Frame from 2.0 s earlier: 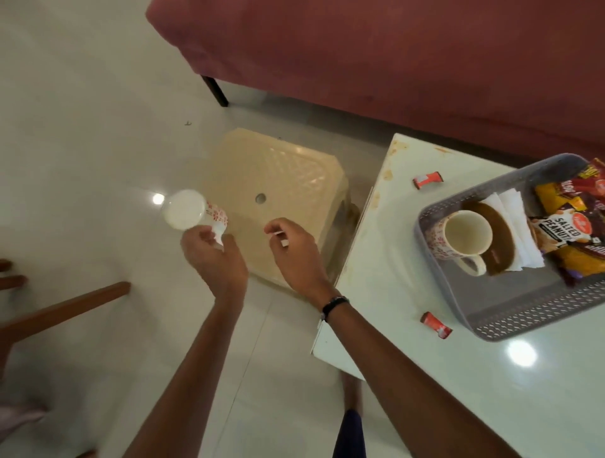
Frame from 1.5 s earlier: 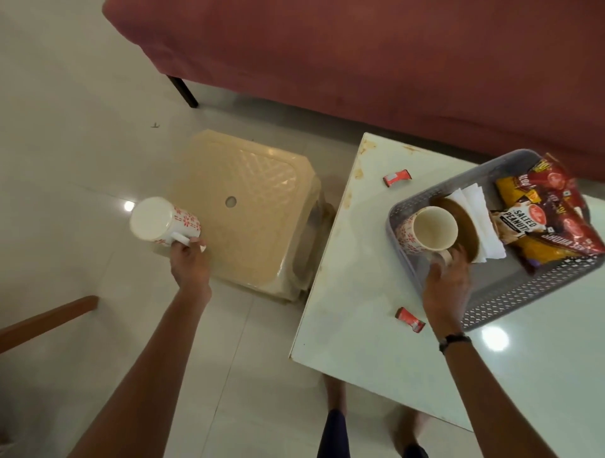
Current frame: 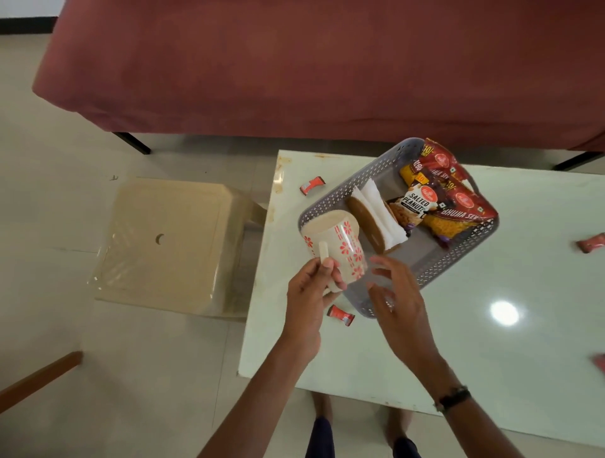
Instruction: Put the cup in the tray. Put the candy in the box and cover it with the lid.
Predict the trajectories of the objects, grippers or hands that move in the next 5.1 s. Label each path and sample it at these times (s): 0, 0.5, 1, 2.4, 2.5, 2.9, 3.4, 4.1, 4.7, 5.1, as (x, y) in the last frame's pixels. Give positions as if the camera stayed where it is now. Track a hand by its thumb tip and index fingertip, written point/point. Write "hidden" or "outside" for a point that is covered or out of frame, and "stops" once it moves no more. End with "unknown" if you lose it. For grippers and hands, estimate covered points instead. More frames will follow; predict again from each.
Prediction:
white mug with red flowers: (338, 248) (395, 288) (392, 275) (380, 277) (380, 273) (378, 269) (379, 261) (386, 263) (375, 261) (426, 294)
white mug with red flowers: hidden (337, 232) (337, 232) (337, 232) (337, 232) (337, 232) (340, 233) (349, 237) (340, 232) (405, 248)
gray plastic tray: (399, 225) (399, 225) (399, 225) (395, 227) (396, 227) (398, 228) (398, 228) (400, 231) (397, 232) (467, 280)
left hand: (332, 263)/(342, 268) (371, 281)/(389, 286) (368, 281)/(383, 283) (368, 308)/(368, 313) (361, 302)/(364, 311) (345, 261)/(342, 252) (360, 265)/(353, 252) (354, 274)/(324, 258) (334, 268)/(331, 260) (379, 283)/(377, 269)
right hand: (373, 284)/(373, 261) (392, 294)/(398, 247) (385, 291)/(387, 240) (375, 302)/(377, 251) (381, 298)/(377, 247) (373, 293)/(367, 247) (387, 280)/(376, 238) (493, 206)/(492, 189) (473, 185)/(464, 192) (574, 277)/(557, 268)

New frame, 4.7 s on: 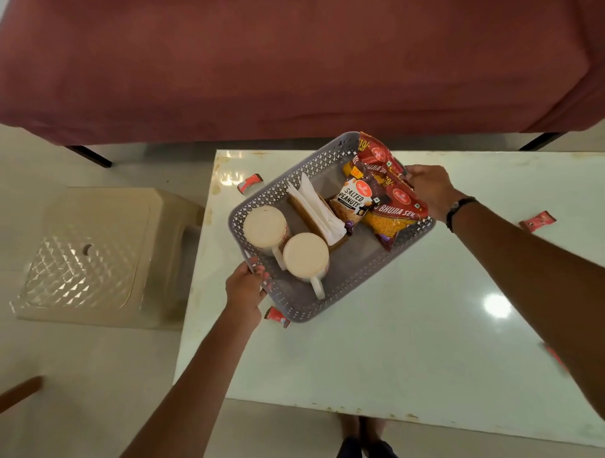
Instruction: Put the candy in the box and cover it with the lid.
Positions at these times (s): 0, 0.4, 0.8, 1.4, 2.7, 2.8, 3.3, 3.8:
white mug with red flowers: (306, 257) (356, 288) (403, 302) stops
white mug with red flowers: (266, 229) (330, 240) (384, 252) stops
gray plastic tray: (331, 225) (399, 270) (456, 289) stops
left hand: (261, 267)/(262, 259) (305, 279)/(306, 265) (354, 289)/(354, 273) (367, 280)/(344, 262) outside outside outside outside
right hand: (400, 170)/(392, 177) (505, 258)/(489, 250) (570, 296)/(553, 283) (589, 303)/(578, 286) outside outside outside outside

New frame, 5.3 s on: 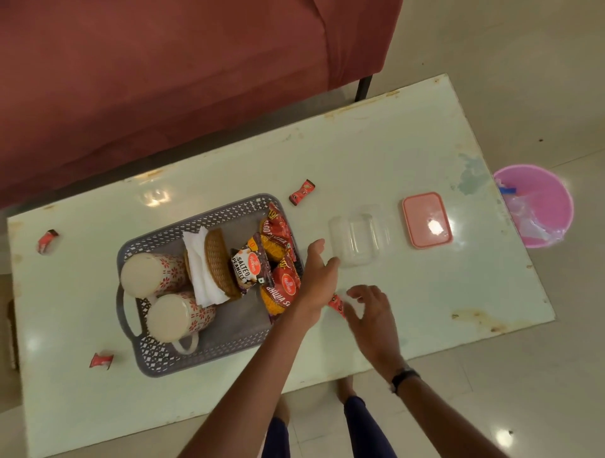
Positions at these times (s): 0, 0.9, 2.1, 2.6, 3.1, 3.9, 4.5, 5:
red wrapped candy: (47, 241) (47, 241) (47, 241) (47, 241) (47, 241) (46, 243) (55, 263) (69, 311)
red wrapped candy: (101, 361) (101, 361) (101, 361) (101, 361) (73, 355) (26, 345) (18, 348) (36, 333)
red wrapped candy: (302, 192) (299, 192) (354, 228) stops
left hand: (337, 257)/(325, 236) (288, 224)/(290, 206) (282, 257)/(283, 240) (144, 331)/(144, 315) (99, 372)/(108, 347) (35, 345)/(44, 343) (32, 345)/(43, 341) (53, 332)/(66, 329)
right hand: (347, 304)/(348, 294) (320, 203)/(304, 192) (379, 227)/(392, 194) (155, 307)/(141, 280) (71, 344)/(57, 329) (64, 262)/(31, 248) (57, 271)/(45, 266) (53, 313)/(38, 313)

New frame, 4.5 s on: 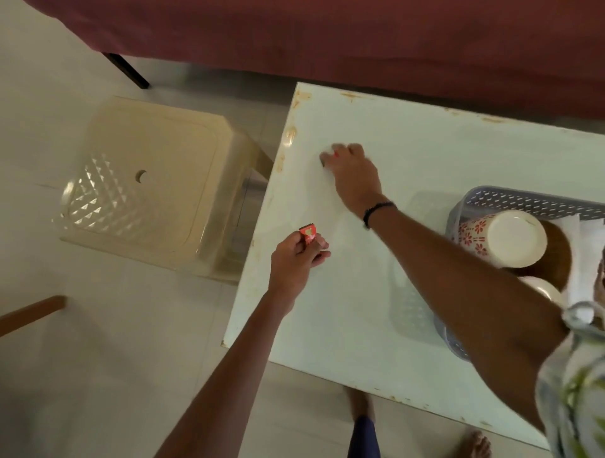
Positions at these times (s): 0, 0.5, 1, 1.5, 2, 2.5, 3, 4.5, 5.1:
red wrapped candy: (325, 158) (425, 234) outside outside outside outside hidden hidden hidden
red wrapped candy: (308, 233) (388, 239) outside outside outside outside hidden hidden hidden
left hand: (319, 238)/(322, 239) (391, 245)/(394, 248) outside outside outside outside outside outside outside
right hand: (344, 169)/(328, 156) (443, 231)/(433, 222) outside outside outside outside outside outside outside

